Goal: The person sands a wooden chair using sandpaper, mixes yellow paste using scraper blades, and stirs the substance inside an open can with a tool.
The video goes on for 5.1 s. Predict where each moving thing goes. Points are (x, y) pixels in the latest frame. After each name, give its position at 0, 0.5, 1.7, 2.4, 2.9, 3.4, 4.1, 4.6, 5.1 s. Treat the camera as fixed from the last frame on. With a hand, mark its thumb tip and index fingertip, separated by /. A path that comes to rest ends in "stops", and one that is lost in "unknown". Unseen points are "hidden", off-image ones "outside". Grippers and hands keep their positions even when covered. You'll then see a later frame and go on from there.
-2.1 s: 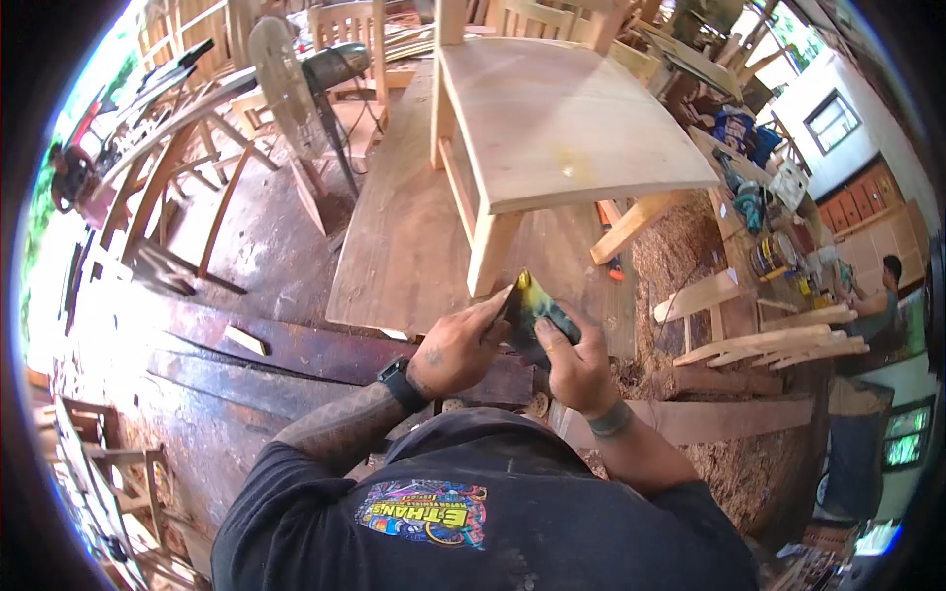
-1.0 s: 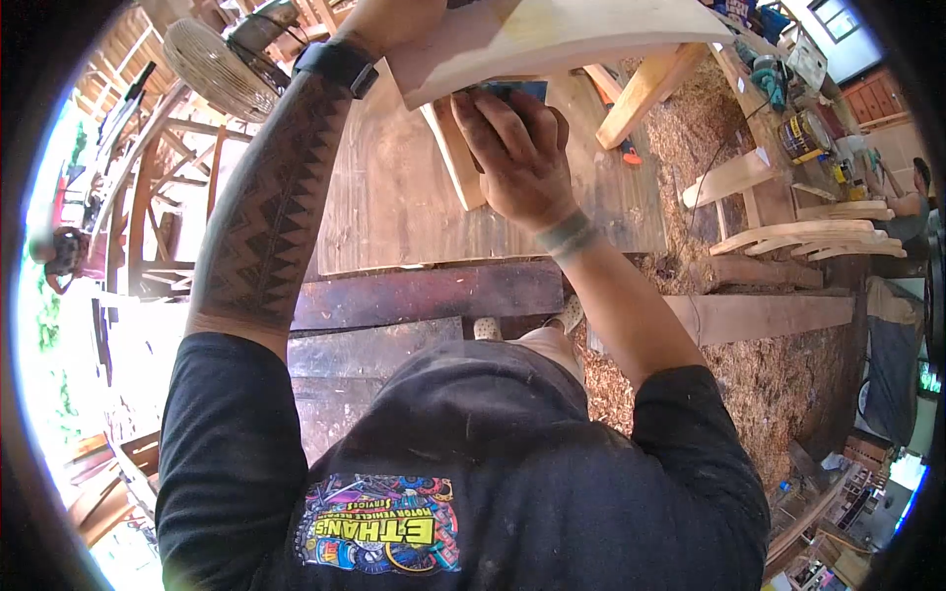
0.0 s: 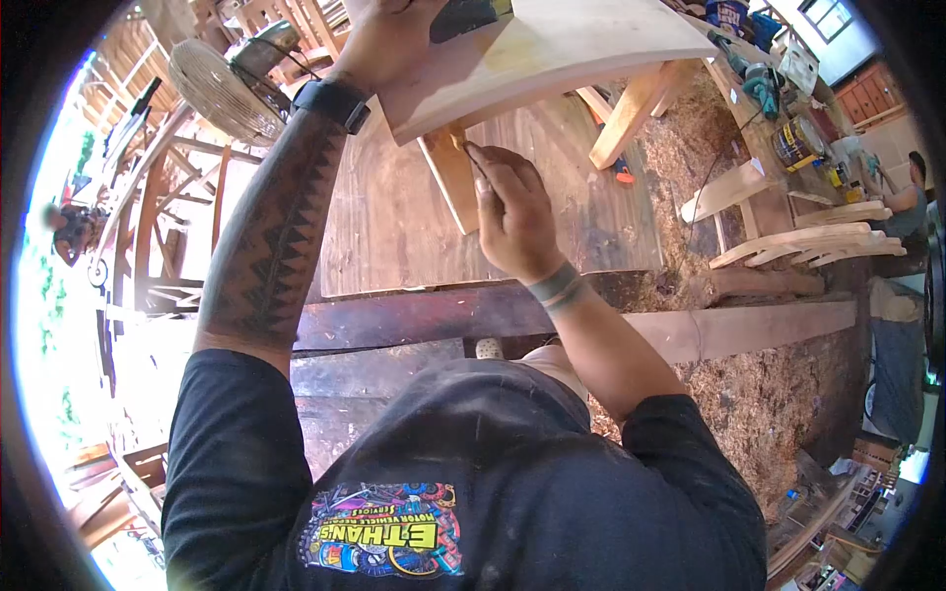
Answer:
wooden slat-back chair: (529, 38) (529, 38) (529, 38) (529, 38) (529, 38) outside (502, 6) (519, 68) (519, 68)
large dark scraper blade: (471, 18) (465, 26) (469, 2) outside outside (432, 69) (523, 147) outside outside
small dark scraper blade: (476, 160) (489, 149) (489, 152) (455, 156) (505, 156) (728, 121) (721, 74) (684, 157) (650, 169)
left hand: outside outside outside outside outside (356, 80)/(390, 50) (483, 173)/(482, 119) outside outside
right hand: (486, 183)/(475, 146) (467, 192)/(451, 160) (501, 169)/(483, 135) (487, 195)/(460, 158) (508, 168)/(497, 141) (731, 125)/(727, 113) (746, 86)/(718, 58) (704, 145)/(680, 140) (655, 187)/(648, 153)

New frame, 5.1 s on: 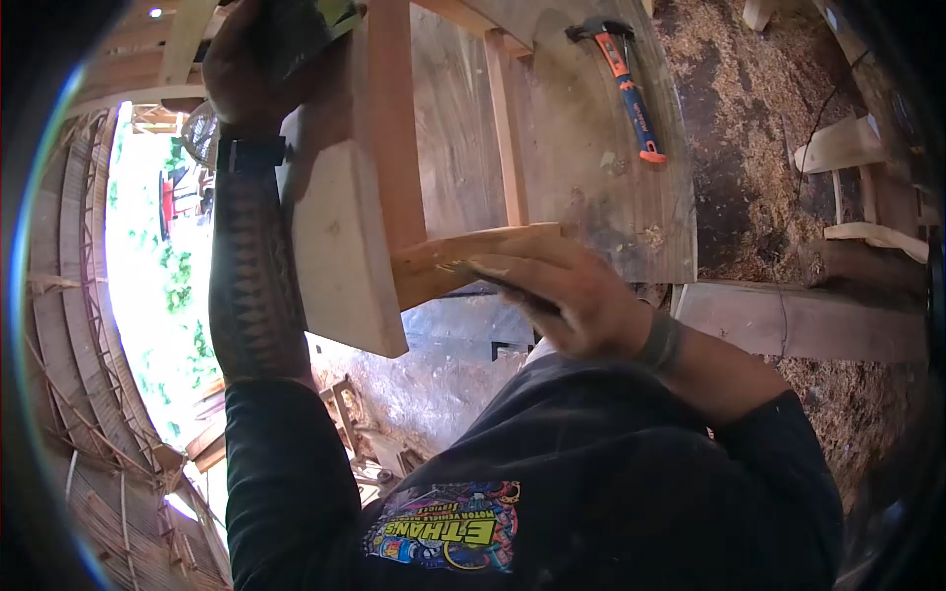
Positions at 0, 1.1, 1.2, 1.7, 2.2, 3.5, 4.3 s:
large dark scraper blade: (306, 27) (338, 16) (343, 15) (343, 20) (334, 28) (270, 12) outside
small dark scraper blade: (495, 278) (495, 271) (485, 271) (495, 268) (493, 223) outside outside
left hand: outside outside (259, 0)/outside outside (241, 8)/outside (248, 5)/outside (303, 3)/outside
right hand: (514, 295)/(482, 258) (502, 296)/(466, 256) (502, 285)/(470, 246) (504, 298)/(474, 251) (510, 237)/(491, 208) outside outside

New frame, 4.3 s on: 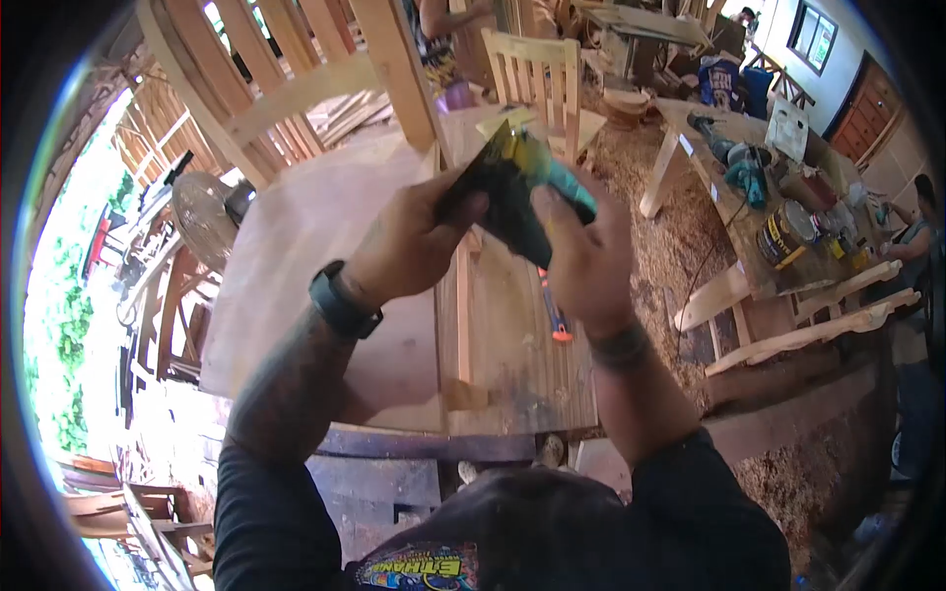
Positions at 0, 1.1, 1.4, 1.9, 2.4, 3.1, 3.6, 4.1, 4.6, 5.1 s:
large dark scraper blade: (480, 174) (462, 241) (456, 243) (427, 219) (441, 213) (481, 247) (485, 247) (488, 250) (484, 249) (494, 248)
small dark scraper blade: (535, 199) (501, 399) (494, 398) (496, 400) (520, 393) hidden hidden hidden hidden hidden
left hand: (478, 204)/(492, 179) (485, 210)/(481, 186) (471, 211)/(473, 190) (395, 196)/(414, 170) (370, 171)/(383, 163) (482, 234)/(466, 240) (478, 240)/(472, 239) (487, 240)/(472, 240) (481, 246)/(474, 234) (491, 243)/(482, 231)
right hand: (538, 201)/(540, 172) (503, 402)/(496, 393) (494, 405)/(486, 391) (494, 397)/(486, 385) (529, 384)/(518, 382) unknown

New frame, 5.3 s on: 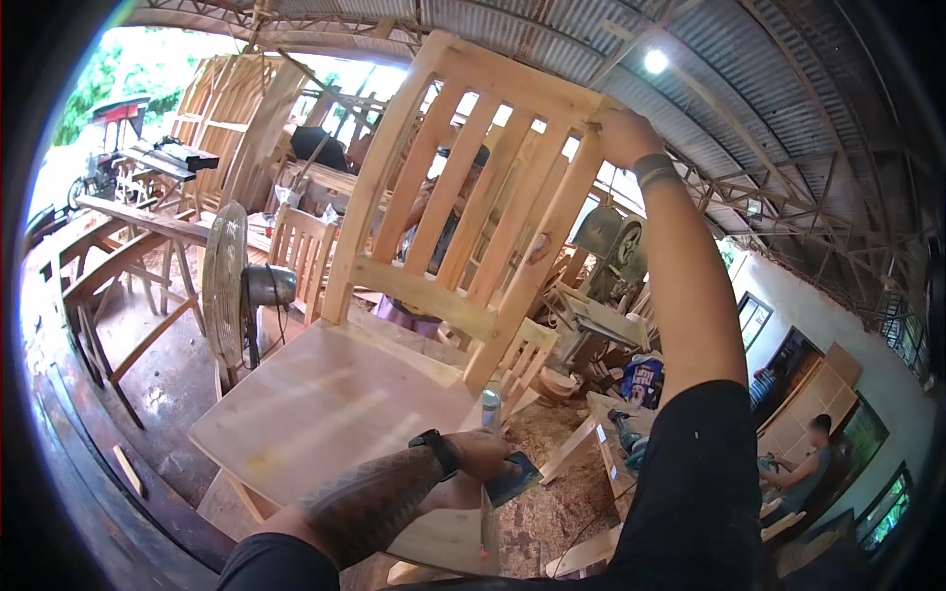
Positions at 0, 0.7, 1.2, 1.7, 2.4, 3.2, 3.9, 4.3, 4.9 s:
large dark scraper blade: (511, 477) (507, 479) (510, 479) (509, 478) (518, 406) (522, 407) (528, 422) (502, 395) (503, 441)
small dark scraper blade: (594, 127) (619, 102) (618, 103) (598, 119) (561, 420) (511, 475) (561, 482) (457, 585) (462, 583)
left hand: (517, 474)/(498, 464) (516, 477)/(496, 467) (517, 477)/(497, 469) (519, 474)/(500, 465) (514, 392)/(521, 390) (522, 398)/(526, 392) (530, 419)/(532, 414) (503, 390)/(502, 392) (503, 437)/(497, 421)
right hand: (602, 129)/(591, 118) (621, 104)/(618, 97) (624, 103)/(614, 97) (606, 122)/(599, 118) (563, 436)/(569, 421) (518, 469)/(513, 466) (571, 486)/(557, 477) (462, 581)/(470, 571) (473, 435)/(488, 413)

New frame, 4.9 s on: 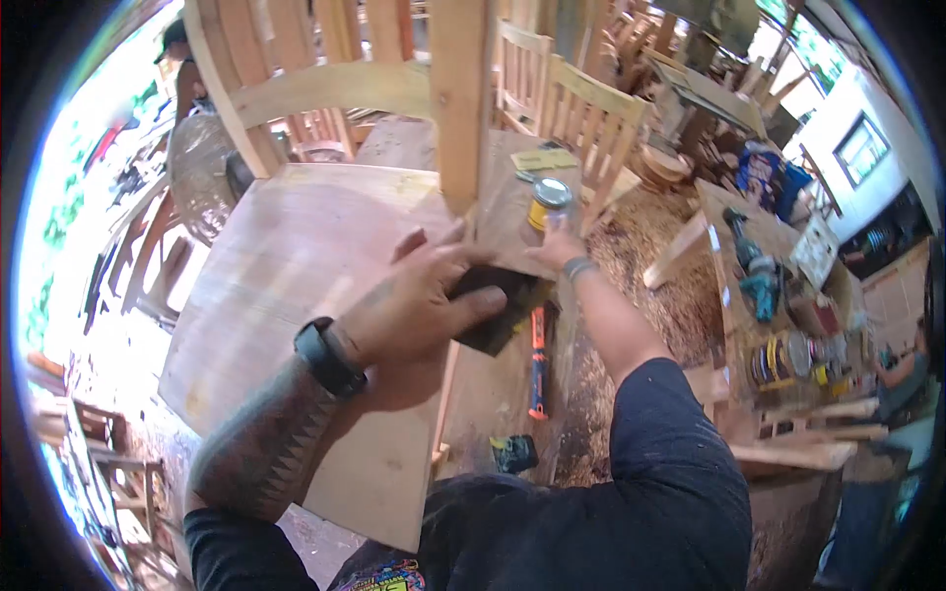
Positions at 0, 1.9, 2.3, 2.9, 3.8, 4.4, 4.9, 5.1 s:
large dark scraper blade: (498, 306) hidden hidden (493, 279) (518, 517) (485, 451) (492, 434) (487, 436)
small dark scraper blade: (513, 454) (513, 454) (513, 454) (513, 454) (513, 454) (531, 458) (537, 398) (519, 420)
round metal can lid: (551, 192) hidden hidden (529, 394) (497, 318) stops

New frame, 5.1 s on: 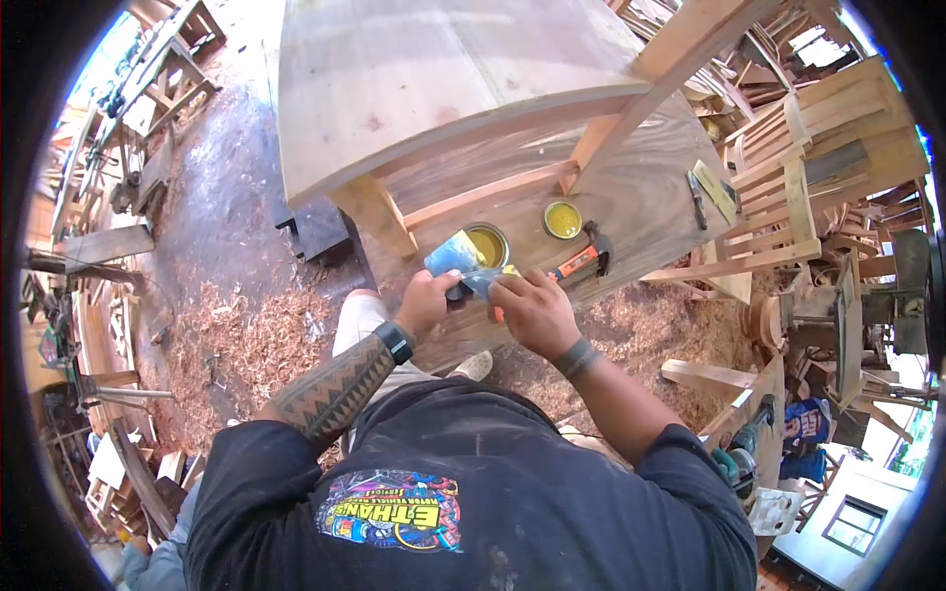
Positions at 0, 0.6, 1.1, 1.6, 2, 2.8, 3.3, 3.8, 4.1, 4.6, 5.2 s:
large dark scraper blade: (454, 259) (482, 308) (446, 311) (466, 334) (465, 321) (464, 317) (464, 317) (471, 321) (474, 323) (469, 320) (465, 329)
small dark scraper blade: (488, 282) (488, 266) (511, 281) (549, 282) (557, 270) (531, 334) (480, 328) (545, 311) (525, 339) (527, 346) (522, 349)
orange and blue claw hammer: (569, 266) (569, 266) (569, 266) (569, 266) (569, 266) (569, 266) (560, 272) (596, 251) stops
left hand: (456, 269)/(465, 278) (480, 315)/(484, 314) (434, 327)/(439, 319) (453, 335)/(452, 330) (454, 325)/(446, 308) (429, 339)/(439, 336) (461, 279)/(455, 274) (458, 334)/(472, 298) (476, 325)/(480, 289) (467, 345)/(469, 296) (450, 347)/(450, 307)
right hand: (506, 306)/(500, 300) (490, 260)/(483, 249) (510, 271)/(512, 270) (561, 285)/(559, 274) (577, 298)/(580, 294) (536, 326)/(546, 321) (495, 323)/(494, 304) (549, 304)/(557, 302) (523, 348)/(534, 336) (531, 348)/(530, 339) (528, 351)/(523, 342)

